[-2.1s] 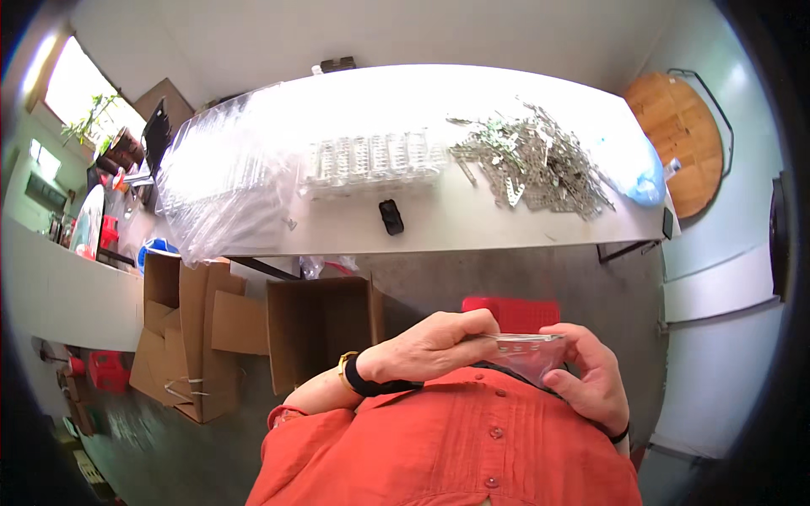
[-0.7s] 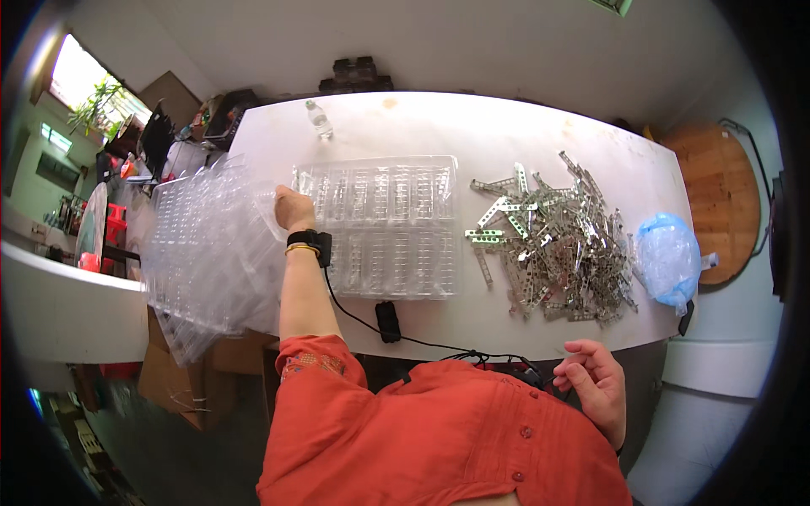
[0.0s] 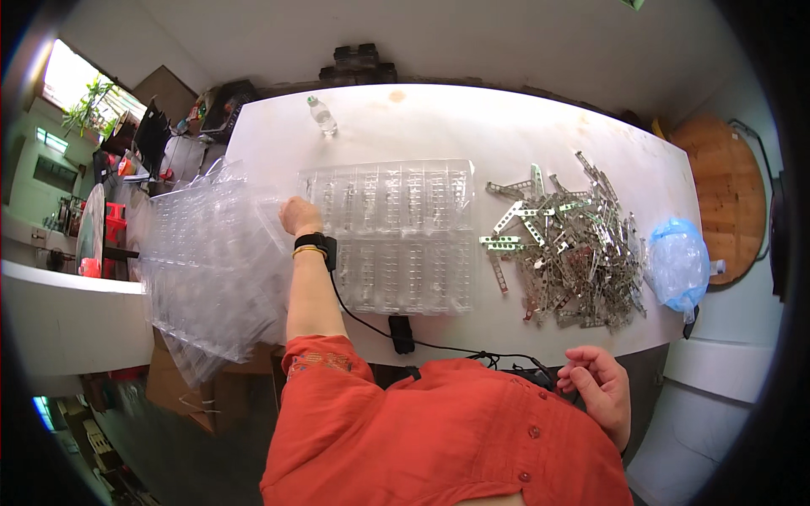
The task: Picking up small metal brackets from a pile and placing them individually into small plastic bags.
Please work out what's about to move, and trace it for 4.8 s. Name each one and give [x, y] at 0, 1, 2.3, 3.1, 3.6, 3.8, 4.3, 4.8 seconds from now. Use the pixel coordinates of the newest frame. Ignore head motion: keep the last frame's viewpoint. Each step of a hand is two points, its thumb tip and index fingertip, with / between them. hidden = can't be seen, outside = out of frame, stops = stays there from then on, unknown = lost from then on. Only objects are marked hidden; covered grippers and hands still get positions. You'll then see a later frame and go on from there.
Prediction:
small clear plastic packet: [270, 218] [259, 274] [259, 274] hidden hidden hidden hidden hidden
left hand: [304, 207]/[301, 207] [430, 395]/[433, 388] [425, 439]/[429, 430] [450, 403]/[443, 393] [455, 398]/[451, 391] [540, 382]/[540, 363] [611, 387]/[617, 365] [599, 387]/[602, 375]
right hand: [578, 369]/[572, 353] [551, 368]/[539, 356] [548, 454]/[541, 442] [621, 367]/[608, 357] [619, 367]/[607, 356] [618, 379]/[607, 360] [630, 374]/[627, 362] [639, 375]/[638, 361]

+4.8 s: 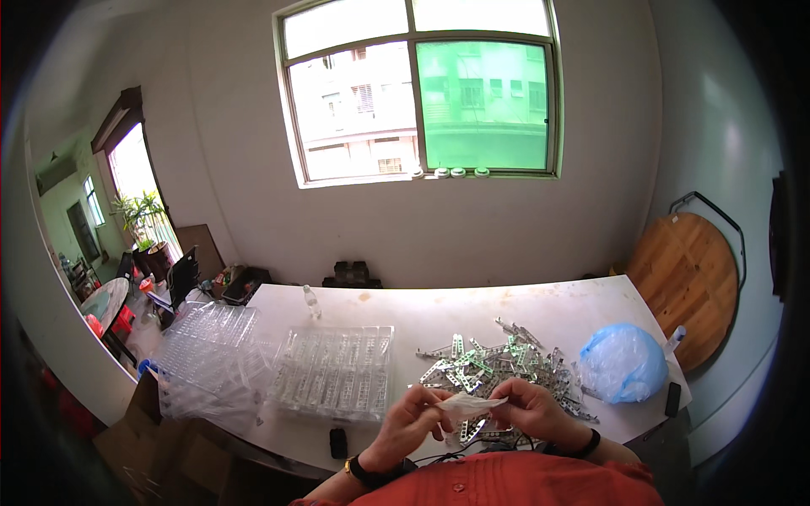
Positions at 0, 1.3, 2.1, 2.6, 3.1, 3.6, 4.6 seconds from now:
white tissue: [466, 407] [560, 452] [499, 430] [340, 466] outside outside hidden
left hand: [442, 412]/[443, 404] [278, 497]/[274, 494] [445, 454]/[468, 453] [332, 466]/[339, 460] outside outside outside
right hand: [494, 409]/[491, 401] [497, 417]/[491, 416] [498, 418]/[492, 419] [520, 404]/[516, 407] [475, 421]/[473, 424] stops

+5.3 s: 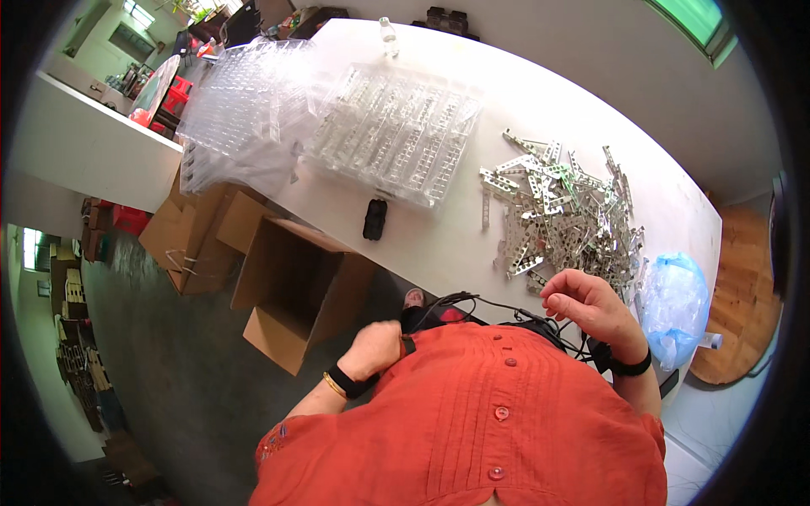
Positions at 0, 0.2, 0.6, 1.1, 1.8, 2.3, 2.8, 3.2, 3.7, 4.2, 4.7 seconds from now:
left hand: [400, 340]/[394, 339] [433, 318]/[423, 304] [440, 313]/[436, 315] [438, 353]/[440, 348] [470, 339]/[470, 335] [478, 333]/[468, 331] [476, 343]/[476, 338] [476, 353]/[467, 337] [474, 351]/[467, 332] [477, 333]/[472, 332] [388, 169]/[386, 189]
right hand: [553, 300]/[547, 295] [549, 301]/[544, 298] [545, 297]/[540, 292] [498, 319]/[489, 304] [520, 357]/[511, 338] [525, 363]/[514, 350] [516, 365]/[510, 358] [501, 360]/[500, 358] [517, 368]/[512, 348] [571, 356]/[569, 329] [577, 344]/[573, 321]

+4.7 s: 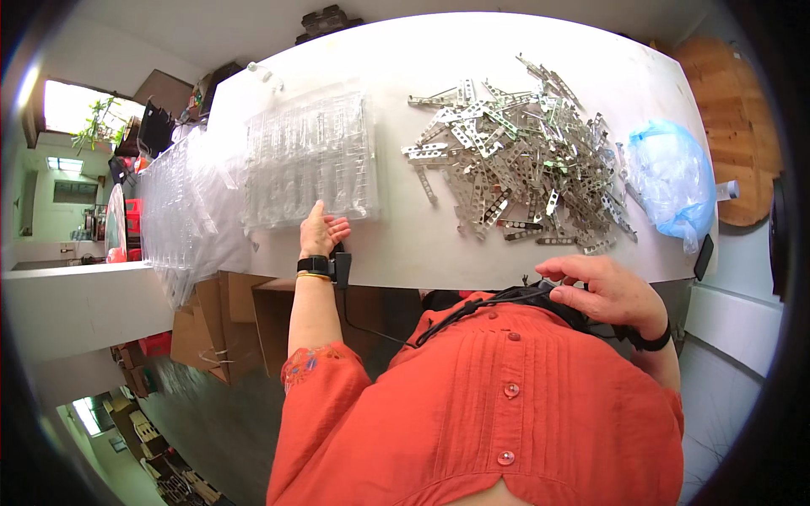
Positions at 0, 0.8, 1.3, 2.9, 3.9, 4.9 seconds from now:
left hand: [318, 199]/[329, 216] [294, 210]/[302, 217] [314, 215]/[321, 223] [420, 268]/[410, 268] [430, 271]/[418, 267] [422, 246]/[415, 251]
right hand: [557, 295]/[545, 270] [560, 288]/[551, 264] [569, 286]/[559, 263] [627, 279]/[635, 267] [625, 282]/[643, 259] [620, 284]/[637, 255]

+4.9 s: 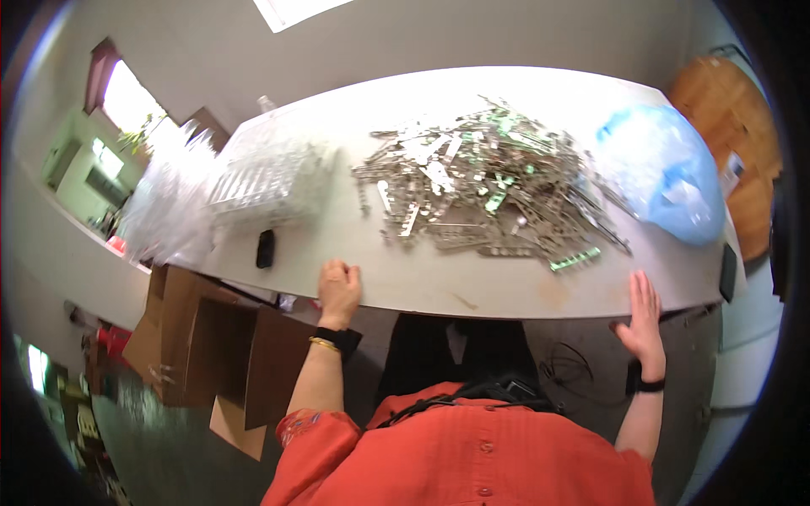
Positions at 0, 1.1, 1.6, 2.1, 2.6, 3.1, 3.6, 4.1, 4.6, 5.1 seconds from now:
perforated metal bracket: [575, 259] [575, 259] [575, 259] [575, 259] [575, 259] [575, 259] [575, 259] [584, 251] [511, 280] [489, 295]
left hand: [353, 267]/[345, 272] [357, 266]/[354, 274] [361, 265]/[358, 273] [364, 263]/[363, 271] [351, 270]/[348, 282] [351, 271]/[346, 283] [349, 268]/[346, 282] [354, 269]/[346, 282] [479, 294]/[481, 279] [453, 287]/[460, 291]
right hand: [620, 326]/[637, 276] [627, 320]/[638, 271] [621, 324]/[640, 268] [619, 324]/[633, 280] [619, 231]/[628, 201] [674, 211]/[677, 207] [597, 217]/[597, 215] [550, 276]/[557, 269] [546, 263]/[535, 269] [526, 289]/[521, 300]

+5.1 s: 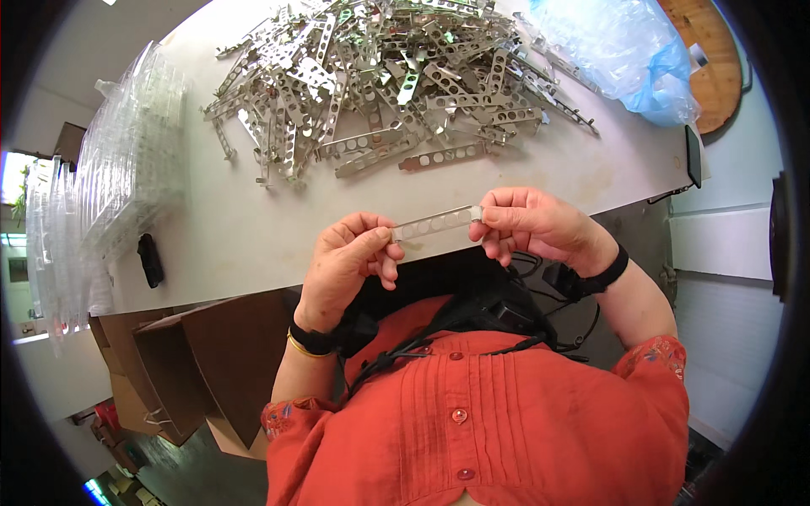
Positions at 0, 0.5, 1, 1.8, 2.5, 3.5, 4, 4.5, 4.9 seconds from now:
perforated metal bracket: [443, 157] [443, 157] [443, 157] [443, 157] [443, 157] [432, 174] [424, 175] [401, 229] [401, 227]
left hand: [380, 227]/[391, 227] [379, 227]/[391, 218] [376, 225]/[389, 223] [372, 227]/[371, 218] [375, 229]/[375, 220] [373, 223]/[373, 218] [368, 218]/[369, 214] [342, 212]/[351, 205] [343, 214]/[349, 209]
right hand: [490, 209]/[484, 224] [492, 208]/[488, 222] [490, 209]/[477, 203] [471, 213]/[467, 199] [515, 154]/[513, 140] [489, 183]/[477, 177] [491, 192]/[479, 191] [466, 233]/[459, 230] [468, 224]/[459, 225]

